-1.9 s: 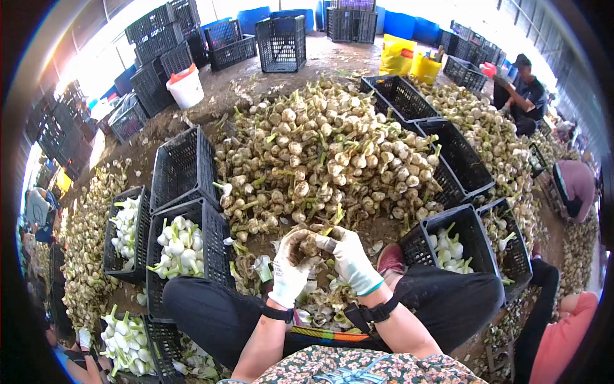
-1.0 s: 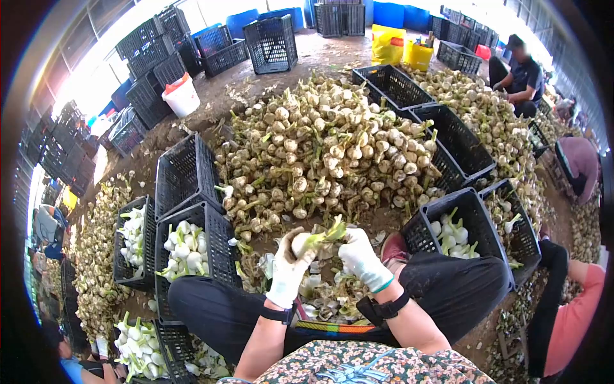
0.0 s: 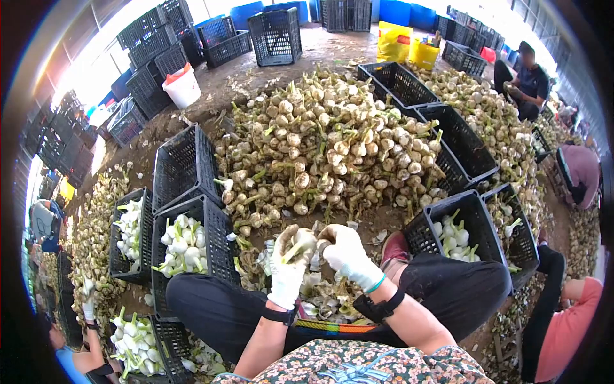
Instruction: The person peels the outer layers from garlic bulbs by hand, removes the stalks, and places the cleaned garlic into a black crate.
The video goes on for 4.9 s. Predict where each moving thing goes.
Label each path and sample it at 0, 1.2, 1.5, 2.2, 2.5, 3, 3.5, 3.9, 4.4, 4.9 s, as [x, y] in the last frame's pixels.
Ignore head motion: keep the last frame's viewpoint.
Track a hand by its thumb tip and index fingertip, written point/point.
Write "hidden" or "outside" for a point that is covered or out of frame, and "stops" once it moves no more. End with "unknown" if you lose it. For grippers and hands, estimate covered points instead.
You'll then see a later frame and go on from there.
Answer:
garlic bulb with stalk: [302, 243] [302, 236] [288, 234] [269, 225] [249, 222] hidden hidden hidden hidden hidden
garlic bulb with stalk: hidden hidden hidden hidden [308, 189] [285, 195] [296, 236] [306, 246] [305, 247] [308, 254]
small peeling knife: hidden [318, 230] hidden hidden hidden hidden [304, 233] [326, 249] [330, 249] [342, 241]
left hand: [311, 250]/[297, 229] [289, 240]/[292, 224] [278, 237]/[277, 222] [258, 229]/[257, 223] [241, 225]/[244, 218] [268, 220]/[275, 215] [311, 249]/[291, 219] [319, 261]/[302, 229] [318, 254]/[302, 228] [324, 263]/[312, 239]
right hand: [321, 243]/[321, 238] [324, 226]/[325, 225] [325, 225]/[327, 223] [300, 255]/[298, 256] [303, 191]/[310, 181] [287, 202]/[286, 188] [296, 232]/[296, 222] [316, 249]/[309, 232] [323, 247]/[321, 234] [337, 237]/[333, 231]

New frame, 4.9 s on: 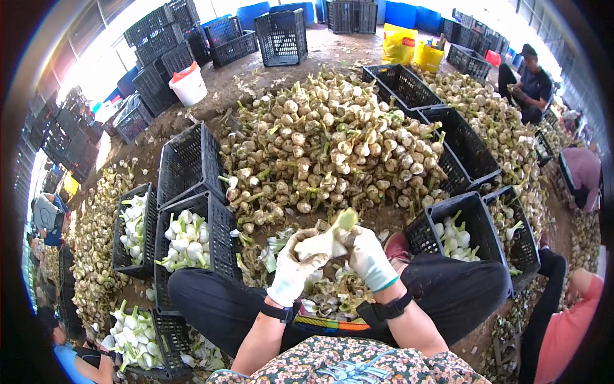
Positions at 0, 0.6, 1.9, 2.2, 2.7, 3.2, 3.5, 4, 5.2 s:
garlic bulb with stalk: [309, 249] [311, 266] [298, 238] [313, 233] [375, 203] hidden hidden hidden hidden
garlic bulb with stalk: hidden hidden hidden hidden hidden [361, 146] [340, 190] [325, 224] [319, 247]
small peeling knife: [343, 237] hidden [330, 241] [334, 240] [342, 214] [350, 190] [353, 176] [347, 225] hidden
left hand: [324, 258]/[313, 234] [326, 280]/[310, 233] [275, 222]/[294, 209] [294, 220]/[309, 220] [348, 195]/[352, 187] [319, 205]/[308, 197] [343, 203]/[324, 179] [339, 235]/[323, 206] [326, 253]/[322, 226]
right hand: [338, 233]/[335, 227] [323, 263]/[321, 255] [324, 238]/[321, 217] [327, 239]/[327, 236] [396, 197]/[375, 192] [358, 140]/[369, 146] [350, 173]/[343, 172] [338, 217]/[334, 208] [355, 241]/[364, 224]

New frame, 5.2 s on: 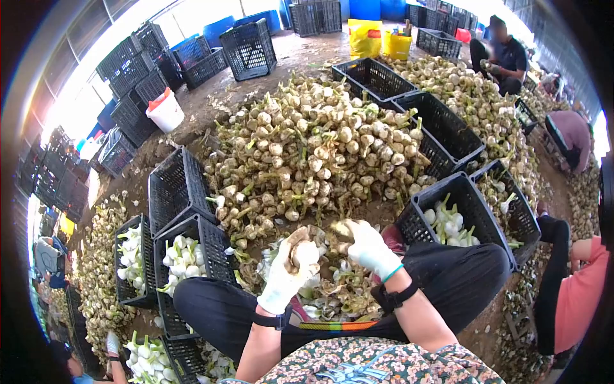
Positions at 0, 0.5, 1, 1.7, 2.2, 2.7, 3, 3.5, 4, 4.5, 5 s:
garlic bulb with stalk: [305, 253] [311, 256] [300, 239] [307, 231] [311, 216] [458, 206] [455, 199] [448, 186] [437, 168] hidden hidden
garlic bulb with stalk: hidden hidden hidden hidden hidden [323, 150] [319, 149] [309, 185] [322, 247] [251, 245] [288, 250]
small peeling knife: hidden hidden [320, 254] [329, 236] hidden hidden hidden hidden hidden hidden [298, 244]
left hand: [311, 259]/[303, 233] [321, 271]/[312, 235] [297, 242]/[289, 233] [290, 232]/[296, 219] [296, 213]/[308, 205] [329, 157]/[321, 151] [326, 152]/[316, 145] [305, 173]/[310, 170] [320, 248]/[317, 236] [260, 251]/[244, 235] [304, 260]/[279, 241]
right hand: [341, 243]/[348, 224] [317, 257]/[322, 247] [322, 250]/[321, 242] [324, 233]/[332, 227] [347, 225]/[341, 224] [381, 197]/[369, 198] [361, 196]/[361, 193] [469, 231]/[468, 230] [434, 172]/[431, 165] [259, 191]/[264, 184] [288, 242]/[290, 236]

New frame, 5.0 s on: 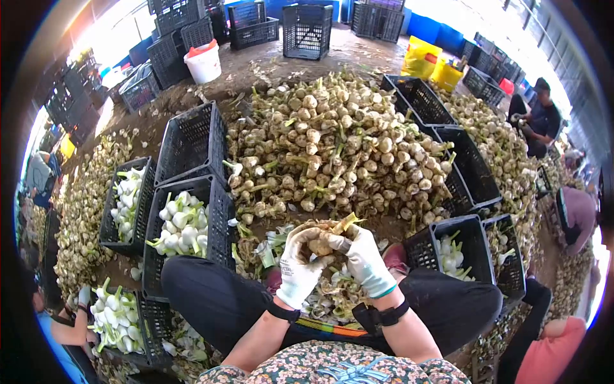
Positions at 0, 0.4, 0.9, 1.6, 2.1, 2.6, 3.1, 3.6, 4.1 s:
garlic bulb with stalk: [321, 244] [327, 243] [332, 246] [330, 256] [326, 246] [323, 245] [325, 248] [308, 234] hidden
small peeling knife: [335, 241] [366, 241] [356, 250] [347, 259] [344, 255] [343, 251] hidden hidden hidden
left hand: [332, 258]/[316, 232] [337, 258]/[323, 233] [325, 241]/[330, 229] [337, 267]/[334, 230] [333, 254]/[321, 230] [320, 240]/[320, 226] [330, 246]/[322, 239] [289, 223]/[299, 216] [238, 232]/[249, 229]
right hand: [327, 236]/[326, 230] [349, 249]/[344, 236] [349, 247]/[347, 239] [348, 256]/[346, 242] [344, 252]/[345, 245] [342, 252]/[345, 243] [340, 250]/[342, 244] [350, 267]/[350, 264] [336, 228]/[337, 218]

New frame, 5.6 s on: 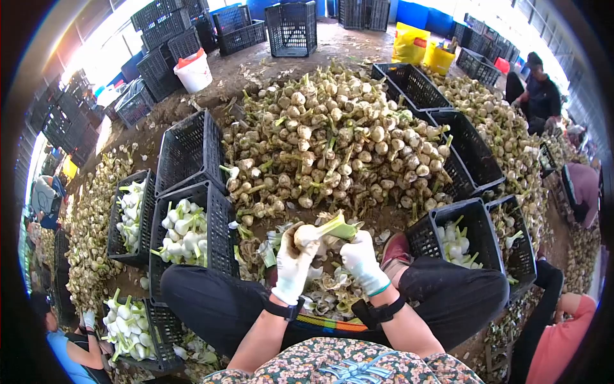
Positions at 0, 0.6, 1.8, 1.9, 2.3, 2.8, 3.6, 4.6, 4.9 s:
garlic bulb with stalk: [307, 237] [314, 249] [296, 240] [299, 240] [259, 227] hidden hidden hidden hidden
garlic bulb with stalk: hidden hidden hidden hidden hidden [333, 172] [309, 234] [313, 240] [315, 240]
small peeling knife: [351, 238] hidden hidden hidden hidden hidden [320, 228] [340, 246] hidden
left hand: [315, 243]/[304, 223] [324, 260]/[315, 230] [276, 231]/[292, 224] [277, 231]/[293, 222] [237, 226]/[248, 219] [240, 216]/[244, 208] [322, 247]/[300, 217] [316, 250]/[305, 224] [309, 240]/[309, 229]
right hand: [329, 243]/[327, 235] [343, 245]/[352, 226] [347, 241]/[349, 232] [334, 239]/[332, 227] [323, 262]/[316, 256] [329, 180]/[325, 178] [313, 222]/[312, 216] [332, 244]/[331, 231] [336, 250]/[332, 233]

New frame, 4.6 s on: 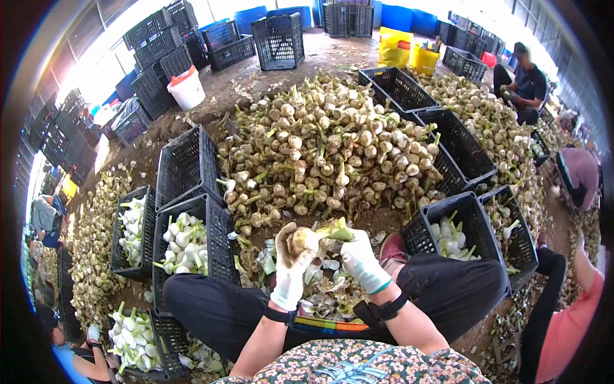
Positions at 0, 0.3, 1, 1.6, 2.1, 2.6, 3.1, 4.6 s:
garlic bulb with stalk: [304, 241] [306, 241] [299, 258] [300, 250] [297, 258] [275, 242] [205, 237] hidden
garlic bulb with stalk: hidden hidden hidden hidden hidden hidden [330, 201] [135, 306]
small peeling knife: [331, 245] hidden hidden [324, 248] [318, 249] [313, 250] hidden hidden
left hand: [307, 249]/[296, 226] [300, 240]/[301, 231] [314, 270]/[296, 233] [308, 260]/[294, 234] [279, 249]/[295, 248] [259, 234]/[270, 222] [198, 238]/[213, 224] [127, 311]/[129, 301]
right hand: [323, 244]/[321, 231] [327, 249]/[322, 233] [341, 237]/[344, 225] [321, 249]/[319, 245] [334, 241]/[334, 237] [308, 249]/[307, 231] [327, 206]/[331, 196] [187, 269]/[188, 271]

